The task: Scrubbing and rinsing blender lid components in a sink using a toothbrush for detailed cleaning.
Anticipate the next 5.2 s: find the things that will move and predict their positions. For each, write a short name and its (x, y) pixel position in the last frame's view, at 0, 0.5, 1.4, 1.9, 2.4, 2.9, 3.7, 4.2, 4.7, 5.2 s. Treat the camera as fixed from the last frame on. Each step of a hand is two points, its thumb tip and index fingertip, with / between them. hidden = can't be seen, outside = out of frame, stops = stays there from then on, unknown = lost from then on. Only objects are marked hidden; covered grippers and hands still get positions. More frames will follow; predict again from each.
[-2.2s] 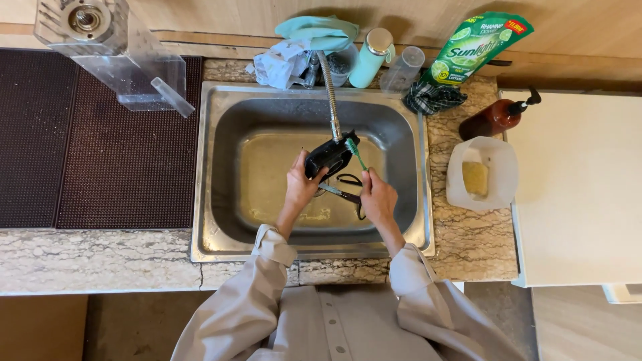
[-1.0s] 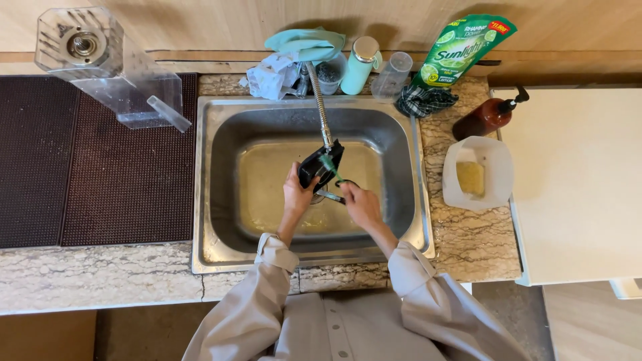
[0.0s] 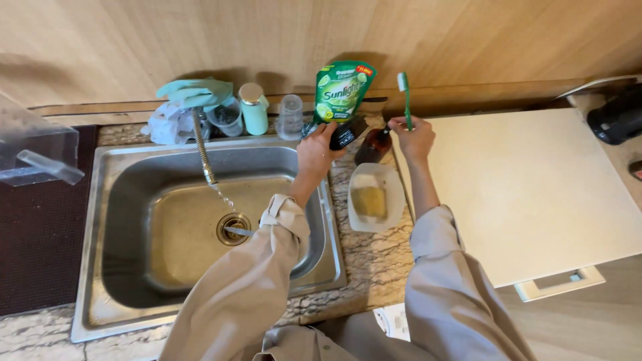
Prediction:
black square blender lid: (346, 132) (364, 123) (286, 195) (259, 213) (246, 214) (224, 222) (214, 222) (208, 219) stops
green toothbrush: (406, 100) (400, 103) (309, 196) (278, 213) (266, 207) (243, 209) (234, 210) (231, 219) (227, 223) (222, 231)
left hand: (344, 153)/(336, 129) (356, 140)/(351, 117) (288, 213)/(269, 205) (262, 227)/(244, 222) (251, 226)/(233, 225) (230, 232)/(212, 233) (219, 231)/(201, 232) (215, 229)/(195, 230) (215, 228)/(193, 227) (216, 233)/(195, 232)
right hand: (389, 124)/(395, 118) (381, 127)/(386, 121) (319, 210)/(317, 210) (285, 224)/(286, 227) (272, 218)/(273, 217) (250, 219)/(252, 219) (240, 220)/(243, 216) (240, 228)/(243, 229) (236, 234)/(240, 232) (231, 240)/(235, 236)

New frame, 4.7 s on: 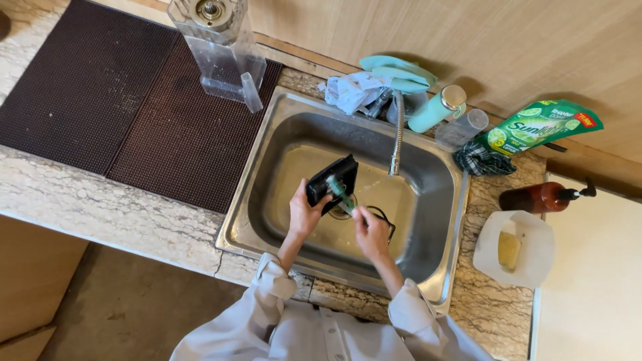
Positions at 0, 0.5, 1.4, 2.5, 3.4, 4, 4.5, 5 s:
black square blender lid: (332, 183) (331, 185) (324, 186) (320, 186) (315, 174) (318, 185) (310, 177) (308, 182)
green toothbrush: (346, 199) (339, 203) (343, 196) (330, 203) (330, 199) (340, 196) (342, 192) (351, 173)
left hand: (333, 197)/(315, 187) (332, 202)/(315, 192) (323, 203)/(308, 193) (320, 202)/(304, 192) (316, 188)/(296, 180) (316, 201)/(301, 188) (312, 189)/(300, 175) (306, 194)/(300, 180)
right hand: (352, 213)/(353, 212) (345, 215)/(346, 212) (346, 208)/(349, 207) (333, 217)/(334, 224) (335, 213)/(337, 223) (343, 206)/(345, 215) (333, 201)/(336, 202) (327, 187)/(336, 185)

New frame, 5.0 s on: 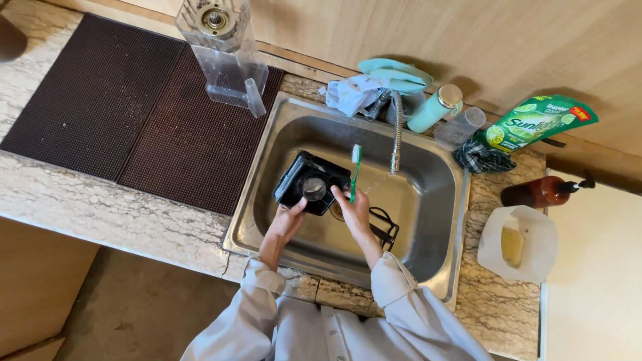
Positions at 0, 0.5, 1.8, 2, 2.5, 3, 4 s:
black square blender lid: (312, 183) (326, 187) (330, 185) (329, 182) (329, 189) stops
green toothbrush: (354, 174) (359, 175) (361, 195) (363, 189) (354, 196) (338, 203) (354, 190)
left hand: (311, 194)/(305, 182) (327, 203)/(311, 182) (332, 202)/(315, 192) (328, 199)/(315, 187) (328, 205)/(316, 193) (324, 205)/(309, 194) (331, 205)/(316, 194)
right hand: (331, 188)/(340, 187) (346, 183)/(354, 186) (368, 213)/(365, 223) (368, 206)/(366, 218) (358, 209)/(360, 225) (345, 218)/(344, 232) (360, 203)/(360, 220)

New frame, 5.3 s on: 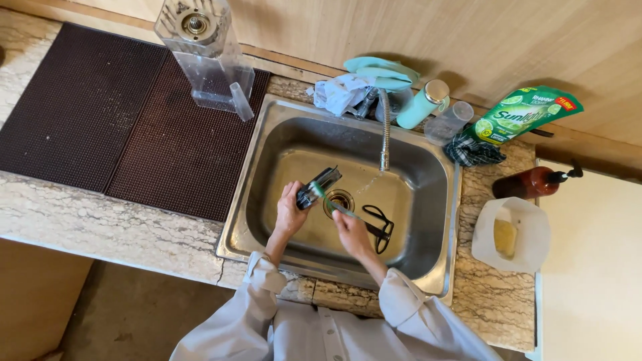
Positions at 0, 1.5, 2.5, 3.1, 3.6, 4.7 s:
green toothbrush: (329, 202) (339, 194) (327, 202) (350, 183) (351, 176) (328, 206)
right hand: (333, 216)/(332, 229) (342, 206)/(348, 224) (335, 216)/(338, 234) (328, 198)/(335, 194) (338, 200)/(346, 184) (334, 221)/(337, 234)

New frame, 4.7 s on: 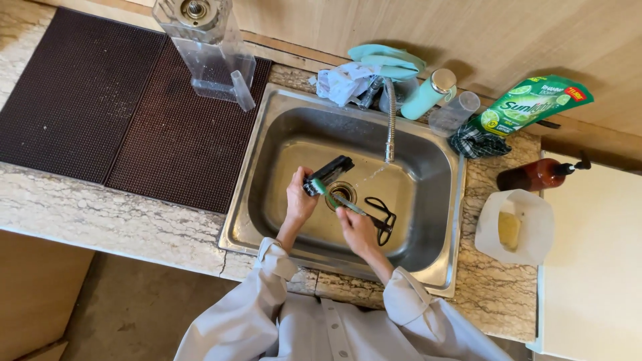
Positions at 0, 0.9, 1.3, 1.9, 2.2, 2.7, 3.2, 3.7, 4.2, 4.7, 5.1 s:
black square blender lid: (329, 175) (327, 179) (323, 179) (323, 179) (322, 178) (321, 176) (314, 177) (327, 182) (329, 177) (331, 178) (326, 187)
green toothbrush: (330, 198) (339, 189) (348, 176) (348, 176) (348, 175) (329, 195) (355, 171) (364, 168) (362, 169) (351, 185) (332, 194)
left hand: (323, 188)/(312, 176) (330, 194)/(312, 182) (328, 192)/(310, 180) (329, 189)/(310, 178) (326, 189)/(307, 178) (322, 190)/(305, 178) (316, 186)/(297, 178) (315, 200)/(300, 174) (331, 194)/(313, 181) (332, 195)/(314, 183) (325, 204)/(308, 178)
right hand: (337, 213)/(339, 226) (345, 201)/(345, 214) (351, 190)/(349, 201) (352, 190)/(351, 205) (351, 191)/(348, 200) (333, 207)/(334, 222) (359, 187)/(356, 203) (337, 187)/(350, 174) (371, 189)/(371, 183) (359, 199)/(358, 201) (345, 207)/(348, 217)

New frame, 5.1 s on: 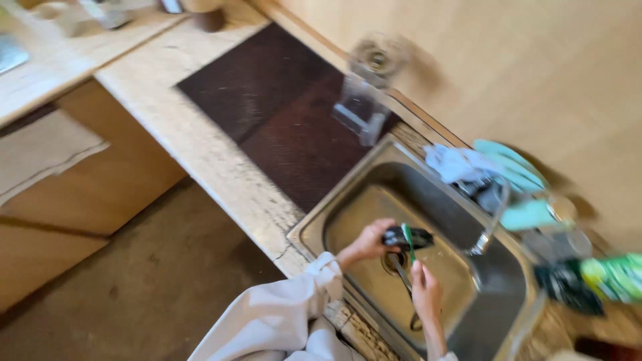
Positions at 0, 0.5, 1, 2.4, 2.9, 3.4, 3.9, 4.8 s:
black square blender lid: (407, 238) (410, 225) (416, 229) (412, 227) (410, 235) (406, 234) (405, 223) (402, 236)
green toothbrush: (410, 247) (430, 235) (415, 246) (418, 243) (448, 248) (447, 250) (445, 244) (418, 225)
left hand: (399, 251)/(396, 221) (403, 237)/(401, 210) (411, 245)/(402, 226) (404, 242)/(396, 224) (388, 244)/(398, 231) (392, 236)/(404, 243) (397, 211)/(394, 206) (404, 221)/(389, 217)
right hand: (417, 265)/(412, 275) (434, 251)/(428, 261) (419, 261)/(412, 265) (419, 259)/(409, 264) (449, 262)/(440, 268) (422, 244)/(418, 253) (411, 244)/(412, 248) (396, 250)/(418, 232)

